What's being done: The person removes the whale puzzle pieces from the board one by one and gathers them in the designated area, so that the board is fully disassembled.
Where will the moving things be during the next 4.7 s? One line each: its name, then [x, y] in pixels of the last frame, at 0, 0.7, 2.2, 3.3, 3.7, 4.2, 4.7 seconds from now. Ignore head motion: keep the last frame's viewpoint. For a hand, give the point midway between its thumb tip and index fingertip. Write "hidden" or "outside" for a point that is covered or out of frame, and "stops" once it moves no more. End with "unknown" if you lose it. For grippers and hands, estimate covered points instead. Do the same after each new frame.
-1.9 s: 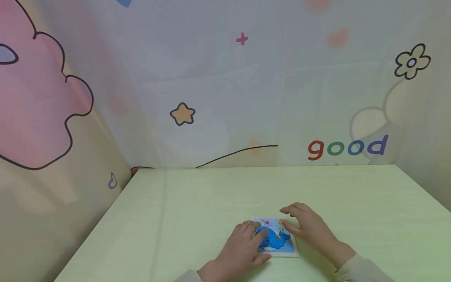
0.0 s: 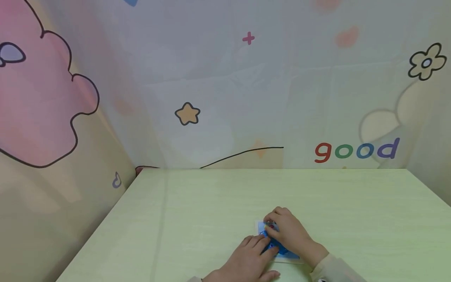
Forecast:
light blue corner puzzle piece with whale head edge: [263, 226] [264, 226] [280, 219] [300, 225] [303, 228] stops
right hand: [265, 220] [266, 219] [278, 208] [297, 213] [300, 216] stops

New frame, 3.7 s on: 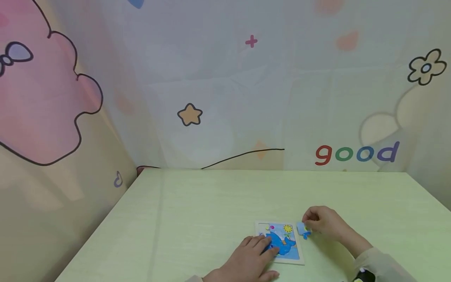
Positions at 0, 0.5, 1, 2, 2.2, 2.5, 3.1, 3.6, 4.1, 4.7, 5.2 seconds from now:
right hand: [300, 217] [300, 219] [299, 218] [285, 211] [281, 212] [275, 215] [270, 220] stops

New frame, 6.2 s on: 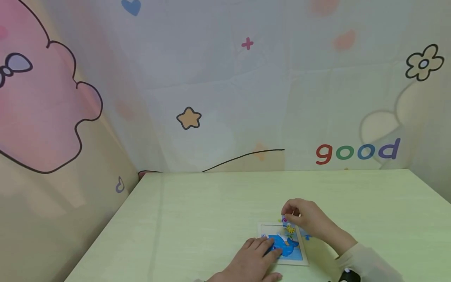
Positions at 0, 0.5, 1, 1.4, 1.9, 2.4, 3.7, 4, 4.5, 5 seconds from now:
puzzle piece with magenta dot: [286, 222] [294, 221] [306, 224] [311, 225] [317, 229] [320, 231] stops
right hand: [282, 213] [289, 211] [298, 212] [303, 214] [310, 217] [312, 219] [311, 218] [309, 217] [302, 221] [292, 223]

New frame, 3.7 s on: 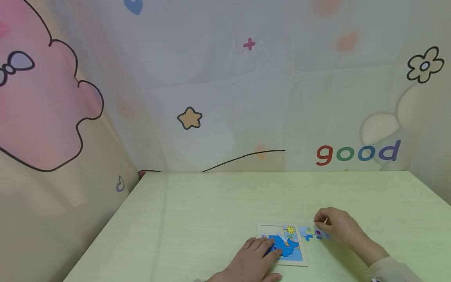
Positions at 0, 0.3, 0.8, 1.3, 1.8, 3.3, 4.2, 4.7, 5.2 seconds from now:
corner puzzle piece with yellow sun: [290, 230] [290, 230] [290, 230] [290, 230] [291, 231] [291, 230] [293, 232] [303, 228] [316, 223]
right hand: [311, 219] [309, 217] [302, 222] [292, 224] [286, 227] [285, 225] [288, 221] [296, 216] [307, 213]

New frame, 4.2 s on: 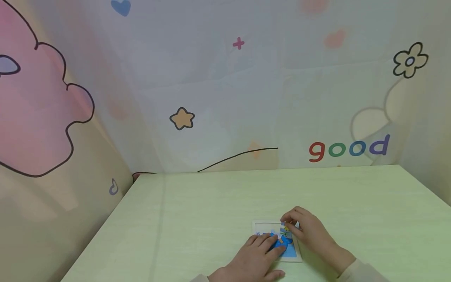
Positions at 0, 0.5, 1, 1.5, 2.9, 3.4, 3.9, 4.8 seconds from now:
corner puzzle piece with yellow sun: [287, 229] [296, 224] [308, 219] [324, 223] [333, 230] stops
right hand: [282, 217] [289, 213] [300, 209] [313, 213] [322, 215] [319, 216] [309, 212] [287, 220]

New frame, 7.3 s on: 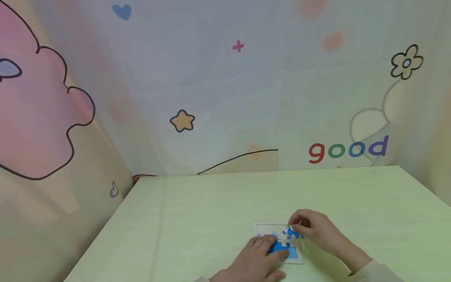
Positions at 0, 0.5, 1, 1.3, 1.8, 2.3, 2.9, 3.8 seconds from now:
puzzle piece with blue whale tail: [292, 233] [306, 229] [320, 232] [329, 236] [337, 243] [342, 245] [342, 245] hidden
right hand: [288, 221] [299, 217] [313, 220] [321, 223] [329, 229] [332, 231] [329, 226] [284, 222]

